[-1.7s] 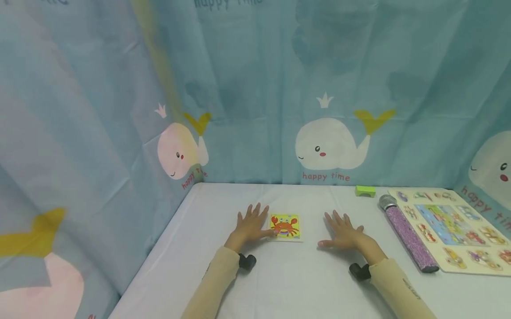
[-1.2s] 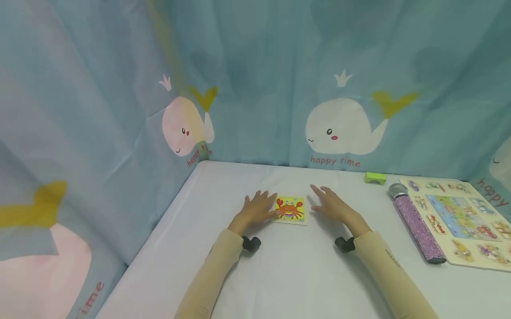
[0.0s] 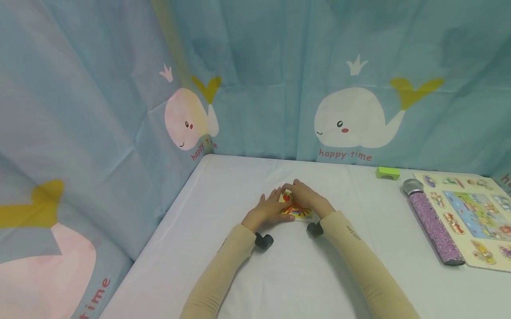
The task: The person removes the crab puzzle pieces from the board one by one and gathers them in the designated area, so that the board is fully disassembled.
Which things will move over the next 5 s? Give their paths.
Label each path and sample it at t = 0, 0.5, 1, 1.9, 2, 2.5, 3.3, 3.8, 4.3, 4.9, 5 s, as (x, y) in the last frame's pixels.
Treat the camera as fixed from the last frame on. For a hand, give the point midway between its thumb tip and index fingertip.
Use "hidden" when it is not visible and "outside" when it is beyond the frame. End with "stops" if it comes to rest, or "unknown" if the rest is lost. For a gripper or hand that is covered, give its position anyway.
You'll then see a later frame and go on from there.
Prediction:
crab claw puzzle piece: (287, 197) (287, 197) (288, 196) (325, 198) (325, 198) (323, 199) hidden hidden hidden hidden hidden
right hand: (282, 194) (282, 195) (286, 193) (325, 193) (324, 193) (321, 194) (289, 198) (287, 200) (288, 200) (290, 197) (292, 196)

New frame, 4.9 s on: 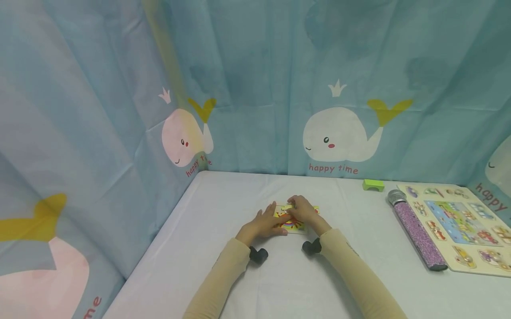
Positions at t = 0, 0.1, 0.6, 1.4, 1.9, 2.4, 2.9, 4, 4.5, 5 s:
yellow crab eyes puzzle piece: (286, 209) (285, 209) (287, 208) (325, 197) (328, 209) stops
right hand: (283, 208) (284, 207) (285, 206) (324, 198) (328, 207) (327, 208) (320, 203) (291, 213) (294, 205) (302, 200)

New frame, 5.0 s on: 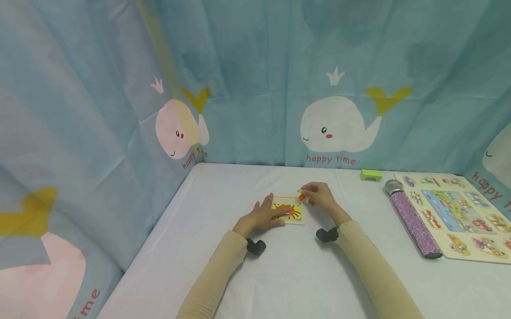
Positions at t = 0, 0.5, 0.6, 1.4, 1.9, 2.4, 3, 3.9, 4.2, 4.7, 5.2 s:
crab claw puzzle piece: (303, 196) (343, 202) stops
right hand: (300, 192) (340, 196) (342, 197) (334, 194) (275, 204) (274, 208) (275, 208) (277, 204) stops

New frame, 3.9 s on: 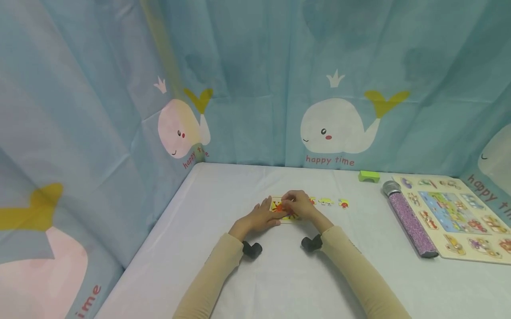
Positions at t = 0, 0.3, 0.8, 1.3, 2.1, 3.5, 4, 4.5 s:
red and yellow crab leg puzzle piece: (277, 207) (277, 208) (277, 207) (277, 206) (315, 214) hidden hidden hidden
right hand: (277, 203) (276, 203) (275, 205) (275, 203) (312, 210) (284, 202) stops

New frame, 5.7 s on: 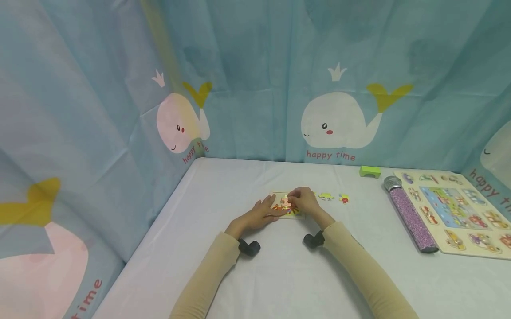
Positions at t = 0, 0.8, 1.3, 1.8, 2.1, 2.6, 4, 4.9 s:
orange crab body puzzle piece: (286, 202) (293, 195) (334, 208) (331, 210) stops
red and yellow crab leg puzzle piece: (296, 206) (296, 206) (296, 206) (296, 206) (296, 206) (295, 206) (318, 202) (347, 210)
right hand: (284, 198) (291, 191) (334, 203) (331, 207) (317, 202) (290, 204) (318, 198) (346, 209)

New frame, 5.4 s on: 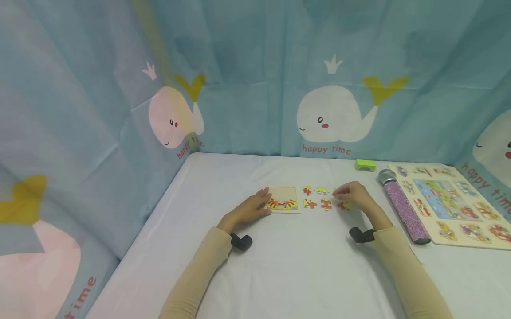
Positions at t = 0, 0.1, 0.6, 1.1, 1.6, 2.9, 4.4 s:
yellow corner puzzle piece with crab legs: (273, 205) (273, 205) (273, 205) (273, 204) (272, 204) (271, 203) (295, 196)

